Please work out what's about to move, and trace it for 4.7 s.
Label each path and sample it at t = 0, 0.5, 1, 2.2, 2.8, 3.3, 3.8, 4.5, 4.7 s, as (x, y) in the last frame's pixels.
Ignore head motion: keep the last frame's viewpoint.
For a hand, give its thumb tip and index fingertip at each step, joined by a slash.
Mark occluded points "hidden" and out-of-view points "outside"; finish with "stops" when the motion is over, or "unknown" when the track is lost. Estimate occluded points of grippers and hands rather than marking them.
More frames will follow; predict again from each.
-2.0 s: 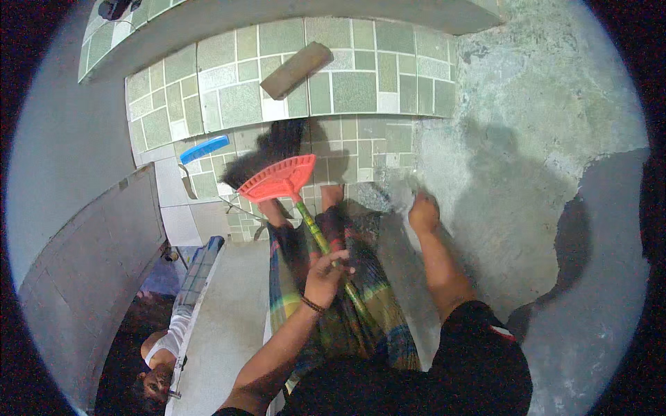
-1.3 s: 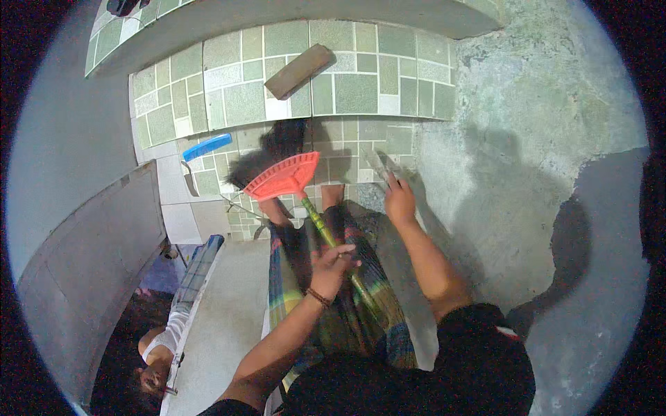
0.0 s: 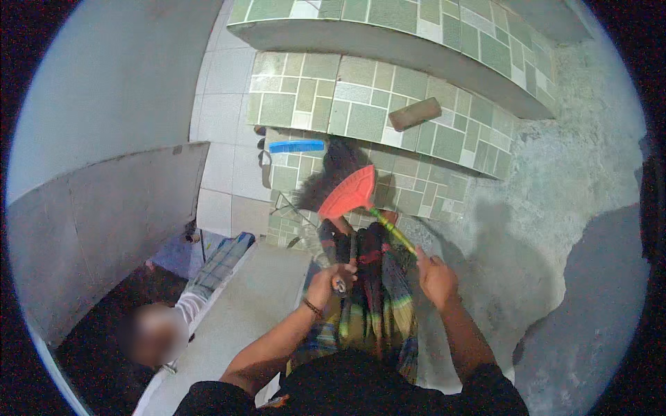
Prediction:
red broom with black bristles and green handle: (366, 205) (456, 216) (460, 252) (453, 290) (433, 276) (427, 296) (394, 308) (474, 224) (474, 224)
metal paint scraper: (327, 265) (314, 263) (308, 257) (275, 248) (296, 231) (261, 241) (277, 211) (345, 220) (392, 237)
left hand: (335, 266)/(350, 268) (318, 258)/(333, 266) (311, 253)/(325, 261) (282, 251)/(295, 257) (298, 243)/(306, 248) (272, 251)/(282, 254) (283, 224)/(287, 231) (350, 245)/(345, 244) (392, 259)/(386, 258)
right hand: (426, 271)/(425, 254) (462, 290)/(468, 276) (452, 302)/(458, 294) (425, 352)/(433, 340) (443, 346)/(451, 337) (431, 345)/(434, 351) (364, 335)/(364, 337) (374, 295)/(385, 283) (372, 273)/(388, 251)

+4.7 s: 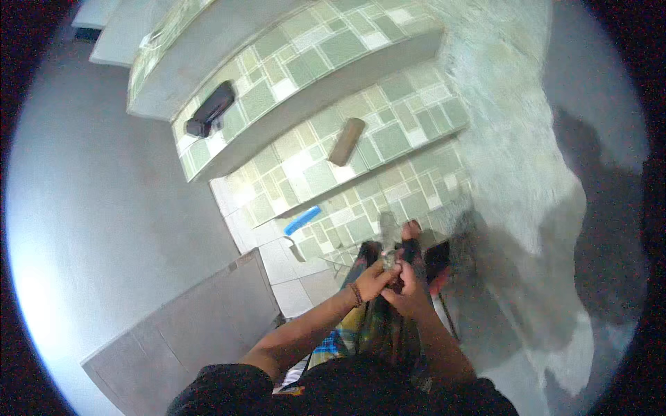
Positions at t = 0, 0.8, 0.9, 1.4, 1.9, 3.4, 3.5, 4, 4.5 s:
metal paint scraper: (389, 250) (408, 202) (396, 189) (399, 163) (397, 176) (381, 146) (389, 163) (403, 176) (429, 202)
brown sanding block: (347, 141) (351, 138) (352, 136) (307, 30) (301, 33) (293, 29) (293, 29) (293, 30) (337, 8)
black phone with clamp holder: (210, 109) (210, 109) (210, 109) (210, 109) (210, 109) (210, 114) (207, 115) (197, 128) hidden
left hand: (396, 269)/(399, 269) (359, 154)/(342, 140) (357, 153)/(343, 139) (310, 48)/(302, 29) (293, 65)/(274, 47) (212, 132)/(207, 100) (209, 131)/(204, 100) (294, 54)/(289, 24) (330, 21)/outside
right hand: (386, 289)/(395, 263) (400, 228)/(413, 212) (395, 213)/(404, 201) (391, 178)/(407, 174) (379, 190)/(393, 186) (353, 145)/(371, 148) (360, 162)/(377, 165) (377, 173)/(397, 182) (405, 190)/(417, 204)

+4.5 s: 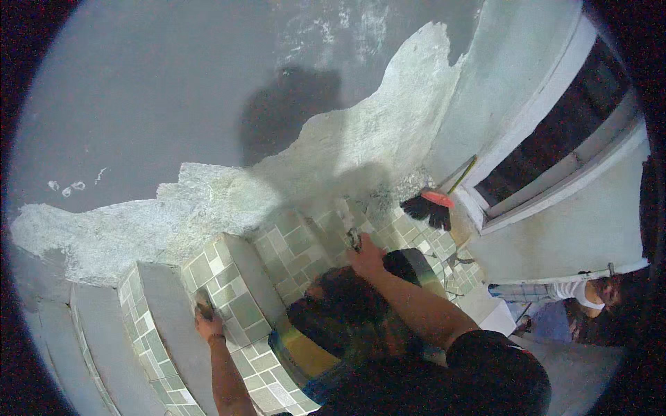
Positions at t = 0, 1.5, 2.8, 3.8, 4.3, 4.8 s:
metal paint scraper: (352, 229) (358, 219) (292, 182) (247, 203) (256, 194) (276, 183)
left hand: (216, 314)/(196, 306) (215, 250)/(202, 228) (157, 29)/outside unknown
right hand: (346, 250)/(357, 237) (345, 228)/(355, 228) (282, 188)/(299, 172) (239, 201)/(260, 180) (248, 191)/(270, 175) (271, 180)/(292, 165)

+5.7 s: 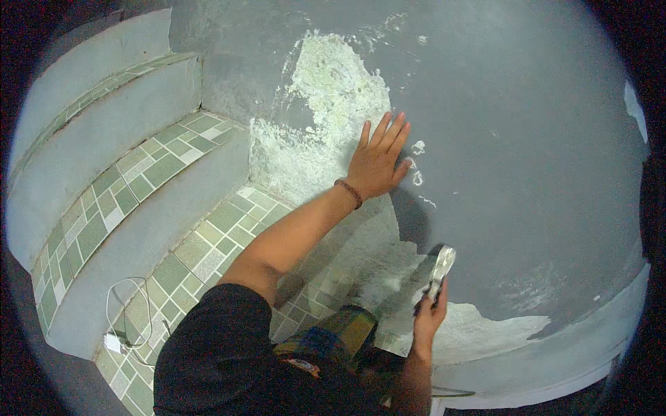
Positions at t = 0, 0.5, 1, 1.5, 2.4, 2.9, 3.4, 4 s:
metal paint scraper: (438, 279) (423, 172) (409, 153) (405, 129) (397, 131) (396, 116) (390, 102) (380, 87)
left hand: (407, 163)/(405, 125) (334, 196)/(324, 165) (278, 237)/(276, 236) (279, 238)/(274, 237) (313, 225)/(305, 197) stops
right hand: (428, 296)/(445, 278) (432, 205)/(433, 172) (416, 174)/(419, 149) (418, 164)/(412, 127) (404, 173)/(402, 139) (398, 158)/(399, 125) (399, 144)/(395, 114) (392, 130)/(387, 100)

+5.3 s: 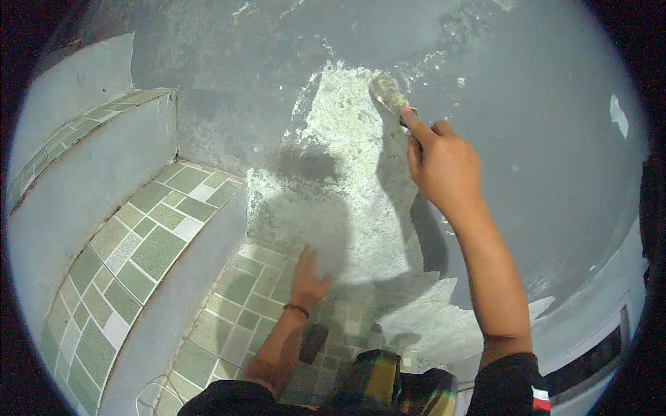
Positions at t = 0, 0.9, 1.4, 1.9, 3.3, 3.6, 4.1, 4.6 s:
metal paint scraper: (401, 106) (392, 99) (375, 91) (362, 85) (394, 250) (394, 257) (395, 253) (389, 252)
right hand: (416, 142)/(408, 113) (407, 125)/(396, 99) (398, 118)/(385, 94) (387, 115)/(373, 89) (389, 270)/(402, 249) (385, 277)/(406, 256) (393, 267)/(384, 261) (388, 261)/(376, 266)

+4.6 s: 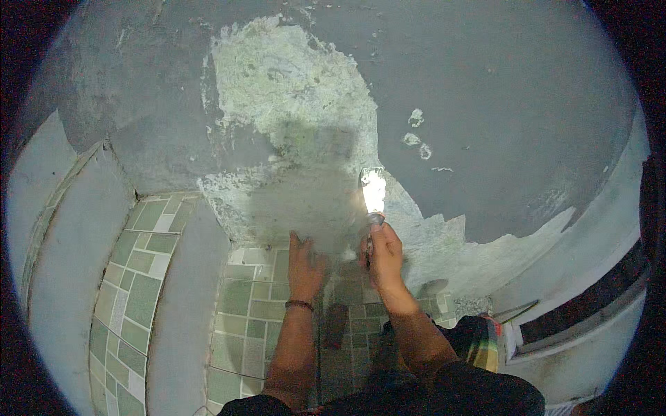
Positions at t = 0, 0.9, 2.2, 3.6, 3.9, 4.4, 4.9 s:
metal paint scraper: (375, 212) (398, 232) (383, 187) (363, 191) stops
left hand: (321, 256)/(309, 240) (391, 248)/(395, 249) (383, 199)/(381, 196) (362, 195)/(370, 197) (366, 197)/(365, 202) (372, 199)/(366, 201) (371, 189)/(374, 200)
right hand: (376, 223)/(366, 231) (411, 254)/(413, 226) (391, 214)/(390, 195) (359, 233)/(351, 227) (362, 227)/(360, 208) (353, 241)/(353, 218) (356, 234)/(357, 213)

